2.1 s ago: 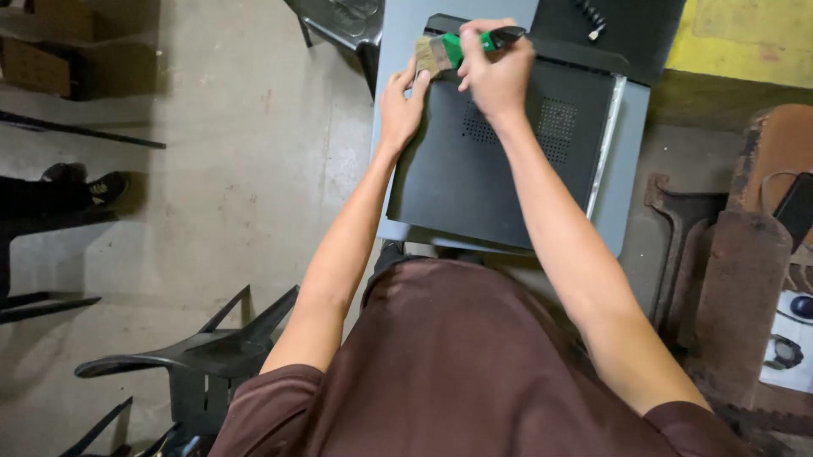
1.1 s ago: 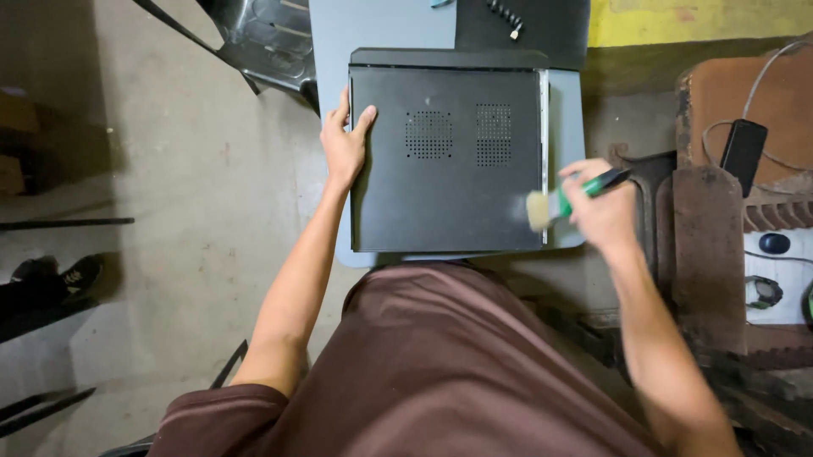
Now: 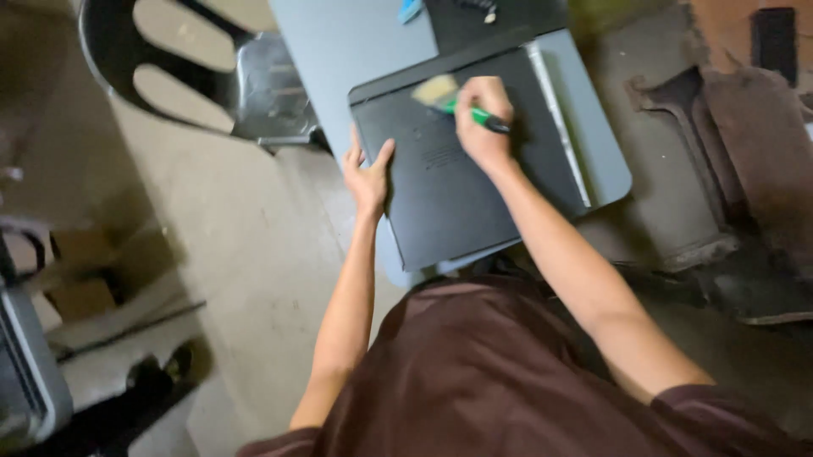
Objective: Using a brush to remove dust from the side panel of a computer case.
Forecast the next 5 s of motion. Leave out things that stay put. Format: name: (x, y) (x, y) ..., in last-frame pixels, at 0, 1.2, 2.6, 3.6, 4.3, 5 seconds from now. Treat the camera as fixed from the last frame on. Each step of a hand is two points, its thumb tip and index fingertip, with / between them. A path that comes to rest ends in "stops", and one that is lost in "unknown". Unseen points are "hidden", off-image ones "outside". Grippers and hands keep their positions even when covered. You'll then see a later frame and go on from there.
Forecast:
green-handled paintbrush: (460, 108) (400, 111) (603, 150) (537, 72) (490, 51) (513, 18)
left hand: (390, 143)/(351, 128) (372, 143)/(353, 122) (372, 136)/(356, 119) stops
right hand: (472, 89)/(466, 98) (390, 112)/(393, 111) (587, 154)/(590, 150) (533, 64)/(545, 68) (472, 70)/(445, 44) (487, 3)/(487, 10)

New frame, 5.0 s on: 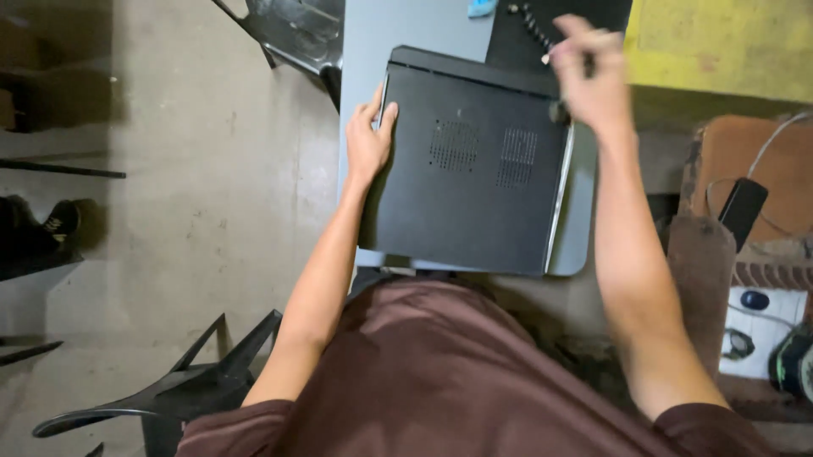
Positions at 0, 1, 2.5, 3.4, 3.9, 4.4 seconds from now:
green-handled paintbrush: (574, 76) (426, 91) (440, 125) (443, 107) (430, 109) (434, 108)
left hand: (393, 106)/(381, 82) (371, 97)/(382, 77) (386, 92)/(386, 79) (378, 92)/(390, 89) (365, 95)/(384, 92) (382, 97)/(378, 130)
right hand: (560, 49)/(557, 55) (409, 79)/(411, 75) (461, 132)/(453, 116) (474, 125)/(464, 119) (452, 126)/(452, 111) (453, 126)/(449, 112)

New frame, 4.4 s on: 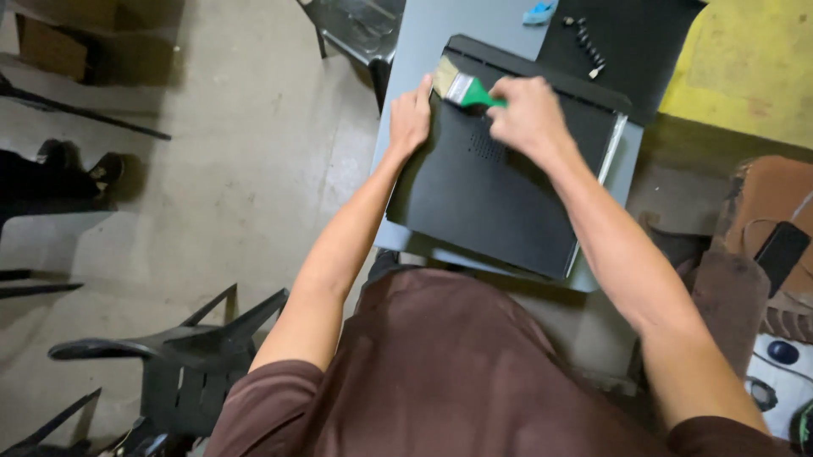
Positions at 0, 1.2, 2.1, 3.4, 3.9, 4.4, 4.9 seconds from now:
green-handled paintbrush: (476, 94) (496, 103) (483, 139) (550, 208) (551, 159) (534, 126) (556, 112)
left hand: (427, 77)/(418, 111) (428, 78)/(435, 75) (431, 85)/(430, 75) (454, 101)/(432, 78) (454, 99)/(431, 76) (451, 99)/(429, 75) (496, 117)/(513, 114)
right hand: (492, 114)/(491, 101) (534, 112)/(509, 108) (503, 147)/(495, 140) (563, 220)/(563, 222) (544, 190)/(559, 168) (535, 160)/(542, 137) (553, 124)/(557, 105)

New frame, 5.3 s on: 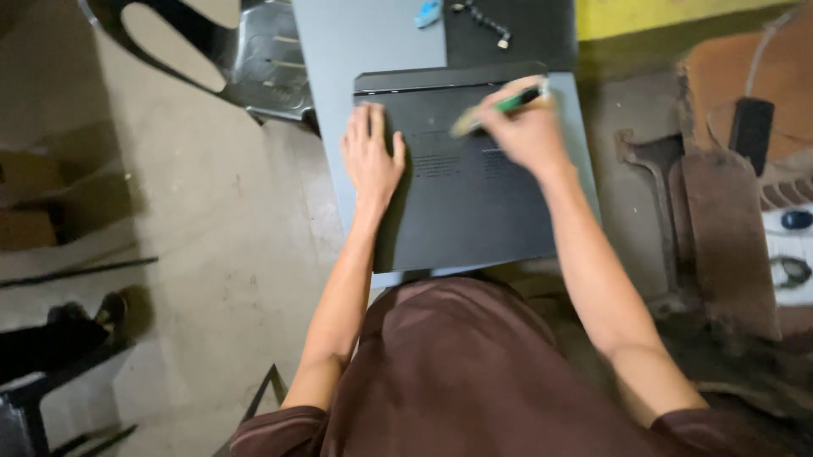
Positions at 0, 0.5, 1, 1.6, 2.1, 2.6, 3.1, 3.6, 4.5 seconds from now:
green-handled paintbrush: (500, 107) (430, 126) (426, 123) (446, 137) (517, 140) (532, 180) (502, 174) (420, 259) (574, 208)
left hand: (397, 134)/(378, 105) (391, 137)/(350, 115) (391, 135)/(352, 115) (394, 135)/(357, 116) (394, 137)/(357, 120) (396, 135)/(357, 116) (395, 136)/(359, 115) (393, 132)/(363, 111) (393, 131)/(356, 110)
right hand: (484, 108)/(484, 114) (420, 104)/(422, 120) (420, 119)/(430, 130) (431, 137)/(441, 147) (508, 125)/(511, 132) (523, 173)/(535, 183) (484, 166)/(498, 180) (408, 249)/(418, 269) (565, 190)/(571, 208)

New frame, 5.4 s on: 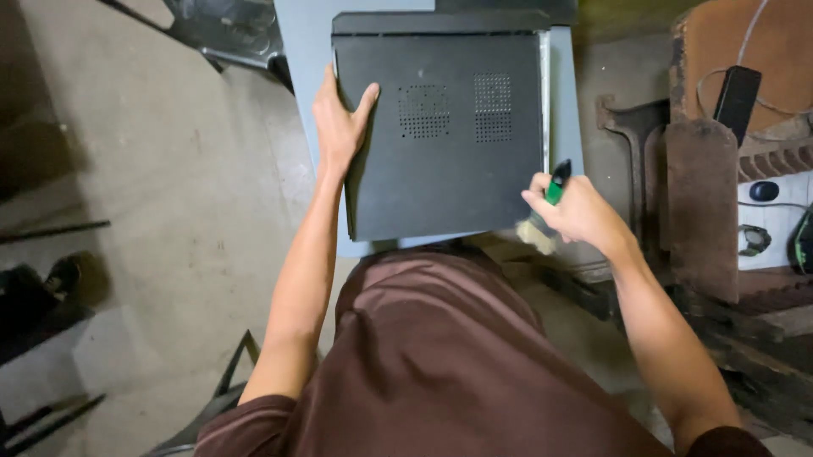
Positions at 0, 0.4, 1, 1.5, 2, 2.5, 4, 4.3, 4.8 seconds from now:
green-handled paintbrush: (549, 203) (548, 68) (531, 48) (536, 58) (397, 36) (389, 41) (376, 44) (385, 42) (394, 181)
left hand: (375, 83)/(349, 62) (376, 84)/(334, 60) (375, 85)/(338, 59) (375, 95)/(329, 60) (400, 118)/(314, 48) (399, 119)/(327, 49) (399, 114)/(329, 42) (398, 115)/(327, 45) (352, 79)/(334, 47)
right hand: (530, 193)/(544, 210) (538, 36)/(535, 60) (522, 36)/(536, 52) (533, 22)/(536, 52) (397, 1)/(399, 26) (370, 13)/(383, 37) (354, 15)/(374, 41) (366, 12)/(386, 40) (385, 156)/(391, 177)

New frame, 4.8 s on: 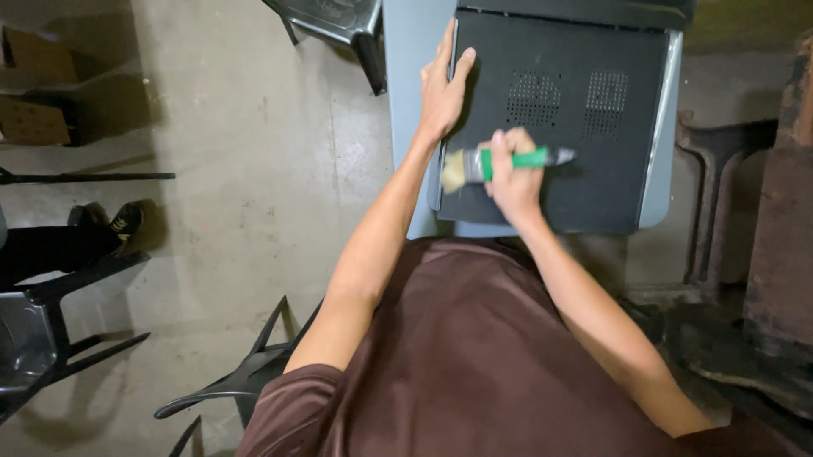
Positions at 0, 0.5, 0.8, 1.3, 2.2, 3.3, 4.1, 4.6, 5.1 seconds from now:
green-handled paintbrush: (500, 163) (490, 185) (561, 193) (670, 104) (643, 105) (665, 88) (688, 95) (627, 86) (580, 90)
right hand: (498, 135)/(496, 158) (481, 161)/(470, 178) (546, 168)/(553, 193) (679, 74)/(660, 96) (642, 76)/(645, 97) (659, 59)/(661, 88) (707, 68)/(686, 89) (637, 54)/(621, 82) (565, 71)/(554, 102)

